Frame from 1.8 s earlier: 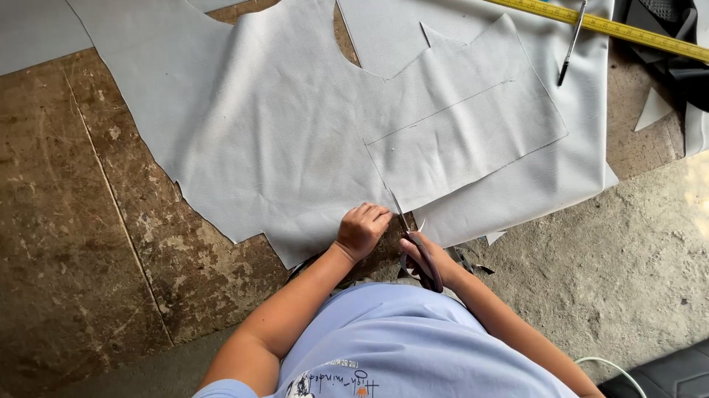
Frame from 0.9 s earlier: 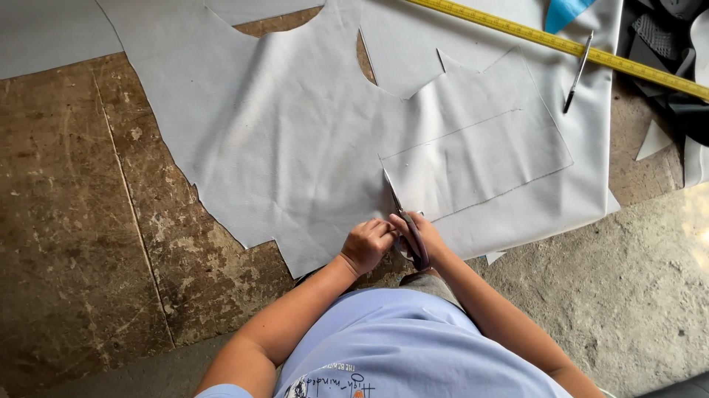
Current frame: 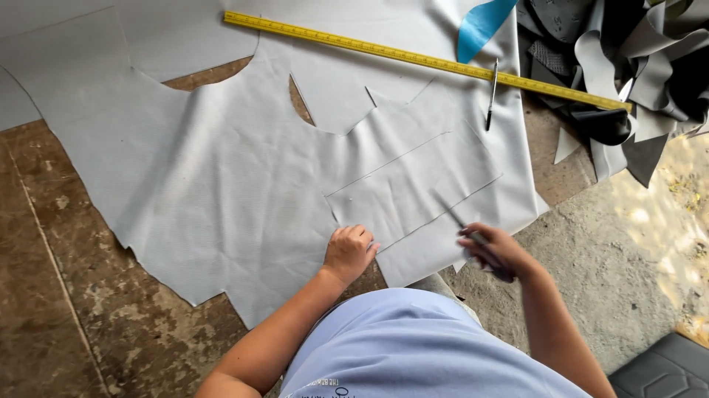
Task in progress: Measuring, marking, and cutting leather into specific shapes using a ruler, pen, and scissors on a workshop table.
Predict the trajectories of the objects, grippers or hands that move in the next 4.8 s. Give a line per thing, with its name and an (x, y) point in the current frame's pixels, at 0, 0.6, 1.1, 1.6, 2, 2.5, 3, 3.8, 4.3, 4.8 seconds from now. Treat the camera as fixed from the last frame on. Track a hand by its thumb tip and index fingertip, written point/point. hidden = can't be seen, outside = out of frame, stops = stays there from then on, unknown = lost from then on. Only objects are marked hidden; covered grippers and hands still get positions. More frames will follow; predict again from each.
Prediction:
dark-handled scissors: (474, 238) (525, 131) (525, 111) (520, 113) (505, 122) (489, 134) (468, 144) (440, 157) (421, 167) (431, 169)
rectangular grey and black leather piece: (412, 190) (415, 203) (406, 204) (412, 202) (421, 199) (430, 199) (437, 196) (447, 195) (454, 195) (481, 184)
left hand: (376, 247)/(369, 244) (492, 170)/(475, 176) (475, 160)/(468, 162) (482, 163)/(476, 162) (493, 158)/(487, 160) (505, 157)/(498, 158) (511, 153)/(506, 155) (526, 157)/(520, 157) (532, 160)/(528, 162) (559, 166)/(553, 166)
right hand: (459, 244)/(460, 239) (516, 143)/(518, 144) (523, 127)/(513, 125) (521, 127)/(518, 127) (504, 139)/(500, 136) (488, 151)/(482, 147) (467, 161)/(458, 155) (439, 175)/(432, 168) (422, 188)/(418, 177) (423, 177)/(432, 176)

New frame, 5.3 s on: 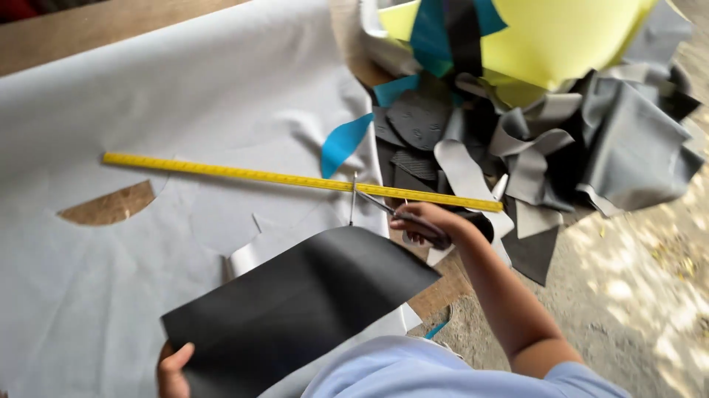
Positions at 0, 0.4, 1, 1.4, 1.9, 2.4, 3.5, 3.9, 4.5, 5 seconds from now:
dark-handled scissors: (408, 218) (399, 262) stops
rectangular grey and black leather piece: (299, 310) (267, 316) (299, 313) (331, 317) (306, 314) (293, 311) (293, 310) (294, 309) (299, 303) (306, 297)
left hand: (188, 345)/(189, 321) (212, 322)/(219, 312) (281, 309)/(259, 301) (304, 336)/(302, 326) (272, 320)/(265, 316) (255, 318)/(258, 327) (257, 319)/(238, 313) (256, 317)/(242, 316) (266, 298)/(262, 297) (285, 290)/(283, 281)
right hand: (391, 226)/(394, 225) (396, 275)/(403, 251) (369, 299)/(375, 290) (357, 300)/(354, 279) (351, 273)/(353, 266) (324, 289)/(331, 273) (310, 271)/(313, 259) (309, 269)/(312, 258) (306, 268)/(309, 259) (302, 269)/(307, 259)

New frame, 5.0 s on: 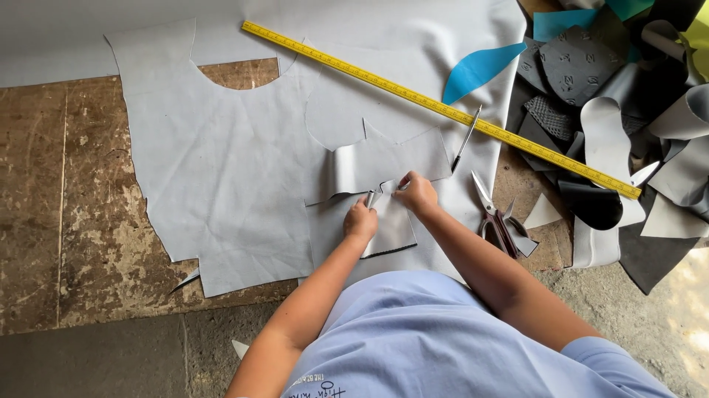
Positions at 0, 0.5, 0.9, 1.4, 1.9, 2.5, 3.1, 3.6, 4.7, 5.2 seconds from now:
dark-handled scissors: (493, 217) (490, 213) (489, 213) (481, 233) (465, 230) (472, 235) (477, 241) (484, 242) (516, 208) (516, 208)
long yellow ruler: (442, 108) (442, 108) (442, 108) (442, 108) (442, 108) (442, 108) (442, 108) (442, 108) (442, 108) (457, 116)
rectangular grey and black leather piece: (388, 221) (379, 207) (399, 203) (419, 212) (425, 215) (427, 219) (412, 224) (402, 235) (476, 231) (476, 231)
left hand: (371, 208)/(368, 200) (371, 191)/(354, 187) (393, 188)/(374, 180) (418, 194)/(399, 185) (421, 195)/(404, 186) (429, 199)/(410, 185) (423, 212)/(410, 182) (417, 228)/(411, 194) (337, 192)/(334, 179) (382, 220)/(372, 211)
right hand: (394, 194)/(401, 186) (476, 230)/(486, 213) (485, 237)/(506, 216) (466, 236)/(463, 210) (451, 239)/(450, 218) (460, 249)/(458, 236) (463, 261)/(462, 237) (469, 258)/(470, 246) (519, 194)/(521, 183) (509, 151)/(516, 135)

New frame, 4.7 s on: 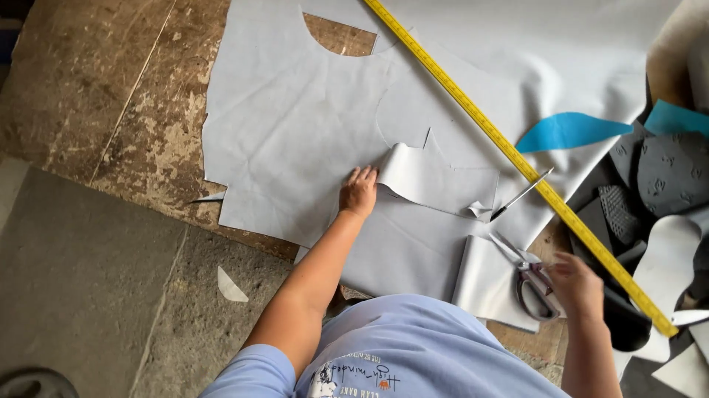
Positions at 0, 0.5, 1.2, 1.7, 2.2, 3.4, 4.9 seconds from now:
long yellow ruler: (504, 146) (521, 161) (425, 177) (276, 202) (282, 212) (245, 140) (203, 168)
black and silver pen: (522, 195) (522, 195) (500, 185) (491, 181) (453, 167) hidden (216, 131)
left hand: (373, 179)/(376, 167) (401, 226)/(396, 212) (362, 208)/(354, 192) (288, 201)/(277, 205) (292, 211)/(284, 220) (220, 182)/(218, 188) (217, 184)/(215, 170)
right hand: (545, 265)/(553, 256) (557, 220)/(572, 208) (450, 176)/(450, 164) (496, 202)/(502, 200) (452, 169)/(454, 163) (295, 118)/(287, 109) (232, 139)/(231, 120)

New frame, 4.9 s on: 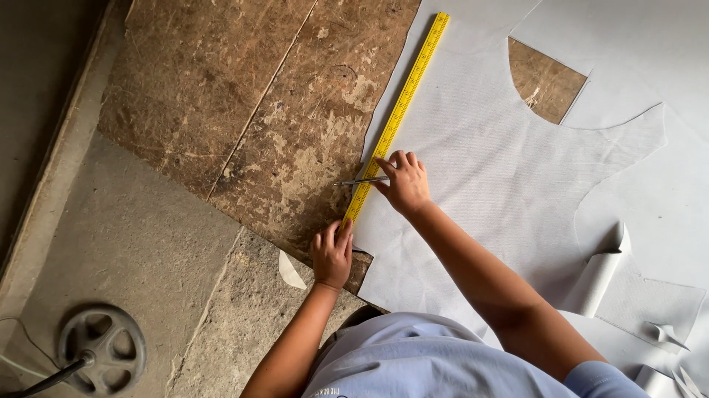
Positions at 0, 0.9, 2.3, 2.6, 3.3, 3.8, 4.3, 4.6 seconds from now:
long yellow ruler: (347, 224) (348, 222) (419, 286) (448, 285) (449, 262) (433, 252) (421, 244) (421, 243)
black and silver pen: (366, 180) (389, 139) (459, 264) (522, 316) (579, 329) (562, 330) (405, 209) (400, 213)
left hand: (350, 235)/(351, 219) (349, 236)/(352, 219) (387, 299)/(395, 293) (450, 296)/(457, 293) (412, 237)/(367, 207) stops
right hand: (375, 184)/(377, 161) (369, 146)/(373, 145) (440, 293)/(453, 280) (509, 334)/(508, 325) (560, 333)/(562, 329) (557, 345)/(546, 328) (405, 207)/(396, 205) (396, 212)/(389, 213)

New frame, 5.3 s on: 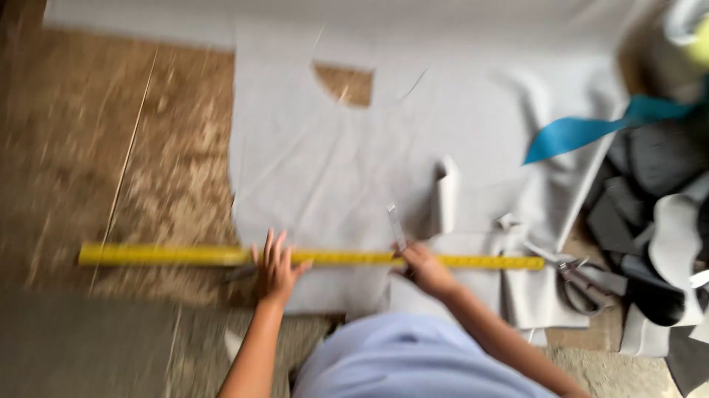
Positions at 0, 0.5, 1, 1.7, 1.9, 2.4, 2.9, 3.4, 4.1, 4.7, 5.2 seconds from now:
long yellow ruler: (316, 258) (413, 232) (506, 227) (476, 214) (469, 214) (458, 210) (459, 210) (462, 211) (454, 164) (452, 149) (455, 149)
black and silver pen: (399, 234) (480, 212) (573, 215) (538, 201) (520, 197) (432, 183) (438, 202) (425, 190) (444, 183) (448, 150) (429, 140)
left hand: (313, 263)/(295, 249) (337, 230)/(319, 210) (332, 224)/(319, 203) (313, 203)/(297, 183) (311, 202)/(295, 183) (311, 202)/(296, 184) (311, 202)/(298, 184) (310, 203)/(298, 185) (312, 174)/(295, 152) (312, 163)/(299, 142) (313, 161)/(302, 139)
right hand: (394, 268)/(395, 248) (470, 248)/(465, 233) (557, 244)/(549, 229) (518, 223)/(519, 211) (513, 197)/(518, 181) (430, 176)/(419, 176) (411, 196)/(411, 192) (411, 191)/(408, 192) (427, 170)/(424, 164) (426, 129)/(420, 131) (410, 140)/(408, 142)

